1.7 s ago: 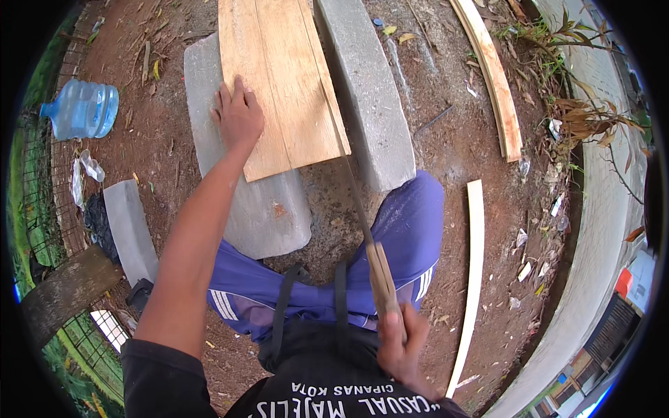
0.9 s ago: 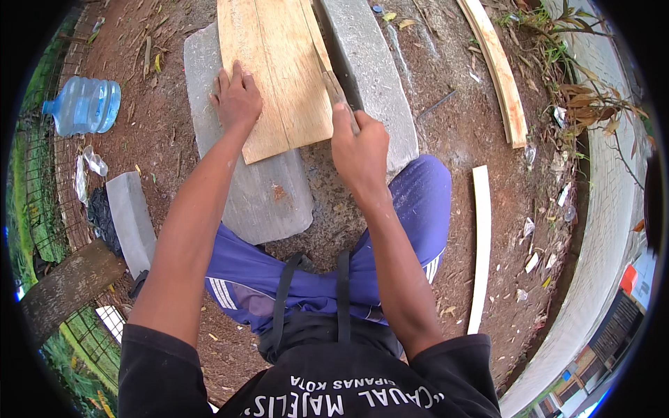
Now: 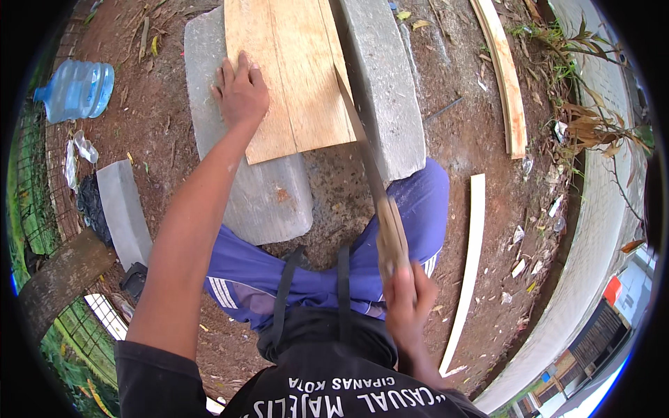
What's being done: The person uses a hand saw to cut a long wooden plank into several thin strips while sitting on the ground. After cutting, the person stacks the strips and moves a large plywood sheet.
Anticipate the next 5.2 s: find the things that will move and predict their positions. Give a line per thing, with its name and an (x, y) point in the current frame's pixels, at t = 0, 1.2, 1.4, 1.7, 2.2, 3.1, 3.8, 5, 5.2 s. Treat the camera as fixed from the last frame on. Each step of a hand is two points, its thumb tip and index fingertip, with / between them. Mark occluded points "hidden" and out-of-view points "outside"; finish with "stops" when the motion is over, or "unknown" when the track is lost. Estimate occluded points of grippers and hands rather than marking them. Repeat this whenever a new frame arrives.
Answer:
hand saw with wooden handle: (376, 186) (355, 100) (371, 183) (356, 122) (360, 141) (383, 222) (372, 183) (356, 124) (383, 229)
wide wooden plank: (286, 61) hidden hidden hidden (283, 65) (287, 68) (292, 74) stops
right hand: (395, 261)/(390, 275) (372, 143)/(369, 168) (384, 250)/(385, 269) (377, 175)/(374, 201) (382, 193)/(377, 215) (406, 299)/(398, 317) (389, 248)/(385, 263) (371, 174)/(374, 199) (396, 303)/(393, 312)

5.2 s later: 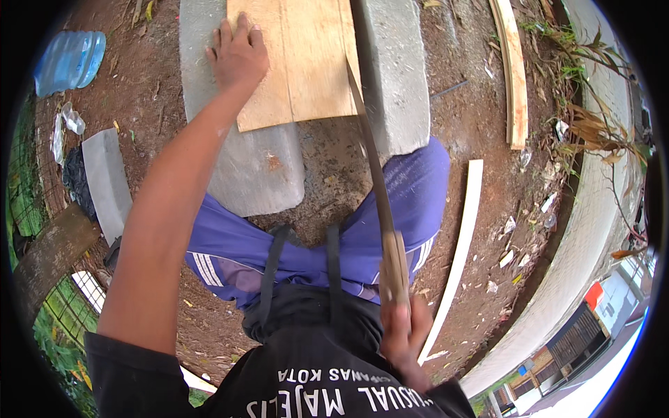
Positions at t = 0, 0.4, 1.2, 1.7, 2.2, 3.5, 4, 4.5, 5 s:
hand saw with wooden handle: (384, 207) (375, 155) (386, 206) (383, 207) (385, 215) (364, 98) (367, 113) (366, 130) (380, 115)
wide wooden plank: (293, 40) (291, 41) (296, 40) (294, 42) (299, 45) (299, 42) (297, 41) (295, 45) outside
right hand: (394, 288)/(388, 296) (391, 227)/(383, 250) (397, 283)/(389, 293) (402, 289)/(389, 305) (398, 290)/(389, 301) (382, 148)/(377, 179) (387, 168)/(379, 191) (380, 196)/(377, 217) (397, 230)/(386, 240)

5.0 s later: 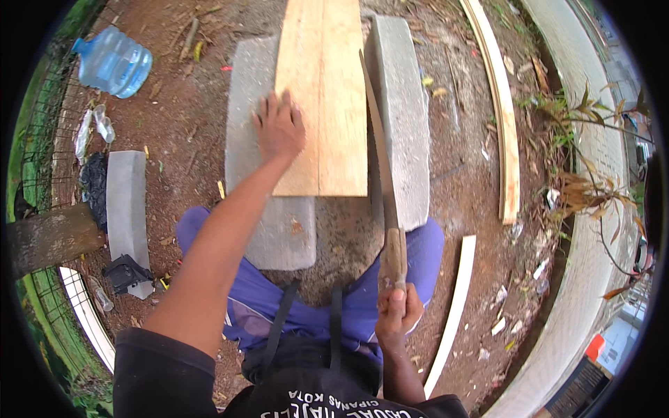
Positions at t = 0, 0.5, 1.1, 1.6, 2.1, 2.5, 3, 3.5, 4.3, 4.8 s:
hand saw with wooden handle: (388, 199) (339, 181) (337, 199) (347, 216) (354, 212) (344, 213) (328, 197) (320, 188) (329, 83) (329, 82)
right hand: (395, 290)/(385, 300) (351, 265)/(347, 279) (339, 282)/(338, 292) (347, 300)/(361, 278) (361, 294)/(370, 267) (349, 294)/(362, 266) (330, 260)/(338, 235) (320, 235)/(333, 210) (325, 109)/(325, 115) (326, 106)/(325, 119)

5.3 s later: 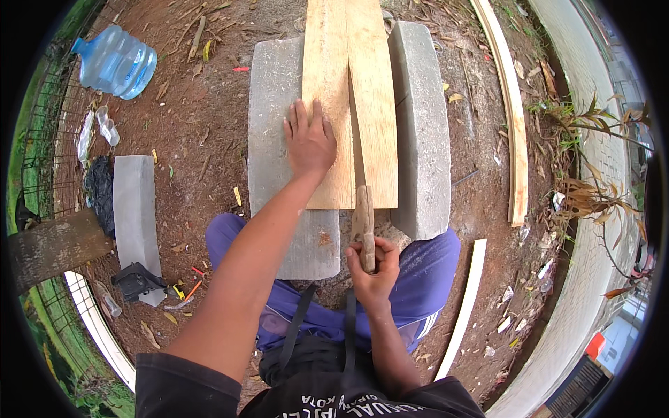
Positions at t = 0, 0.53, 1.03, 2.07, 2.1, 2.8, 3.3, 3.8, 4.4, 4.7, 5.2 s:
hand saw with wooden handle: (361, 178) (364, 172) (358, 136) (369, 180) (364, 155) (360, 107) (361, 109) (362, 123) (359, 116) (371, 234) (367, 222)
right hand: (351, 248)/(370, 241) (356, 233)/(356, 242) (360, 179)/(361, 191) (373, 239)/(370, 232) (371, 204)/(367, 206) (356, 143)/(358, 156) (354, 150)/(355, 162) (355, 168)/(355, 181) (351, 154)/(354, 170) (368, 301)/(370, 302) (364, 280)/(367, 276)

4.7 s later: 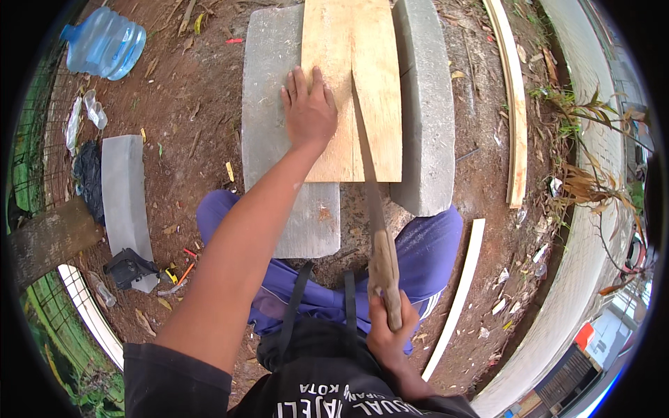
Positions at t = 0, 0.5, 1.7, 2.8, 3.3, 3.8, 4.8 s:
hand saw with wooden handle: (375, 209) (371, 195) (378, 216) (385, 234) (374, 239) (371, 234) (360, 205)
wide wooden plank: (351, 63) (346, 65) hidden (348, 74) (350, 72) (346, 77) (344, 84)
right hand: (373, 281)/(375, 282) (369, 258)/(372, 254) (373, 273)/(374, 274) (379, 303)/(383, 300) (370, 304)/(375, 307) (365, 292)/(371, 297) (355, 255)/(363, 261)

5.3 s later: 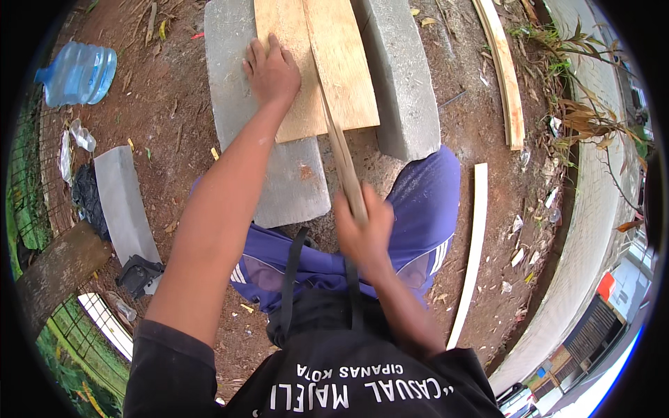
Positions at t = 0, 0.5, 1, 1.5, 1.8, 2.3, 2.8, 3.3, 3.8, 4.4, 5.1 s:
hand saw with wooden handle: (339, 141) (337, 107) (335, 85) (336, 80) (371, 218) (366, 221) (362, 217) (356, 208) (355, 182) (363, 222) (359, 170)
right hand: (339, 194)/(350, 203) (338, 157)/(347, 166) (332, 140)/(340, 152) (331, 124)/(338, 139) (373, 298)/(377, 295) (371, 297)/(375, 293) (365, 289)/(371, 287) (358, 268)/(365, 269) (358, 244)/(362, 242) (365, 291)/(372, 294) (361, 232)/(364, 235)

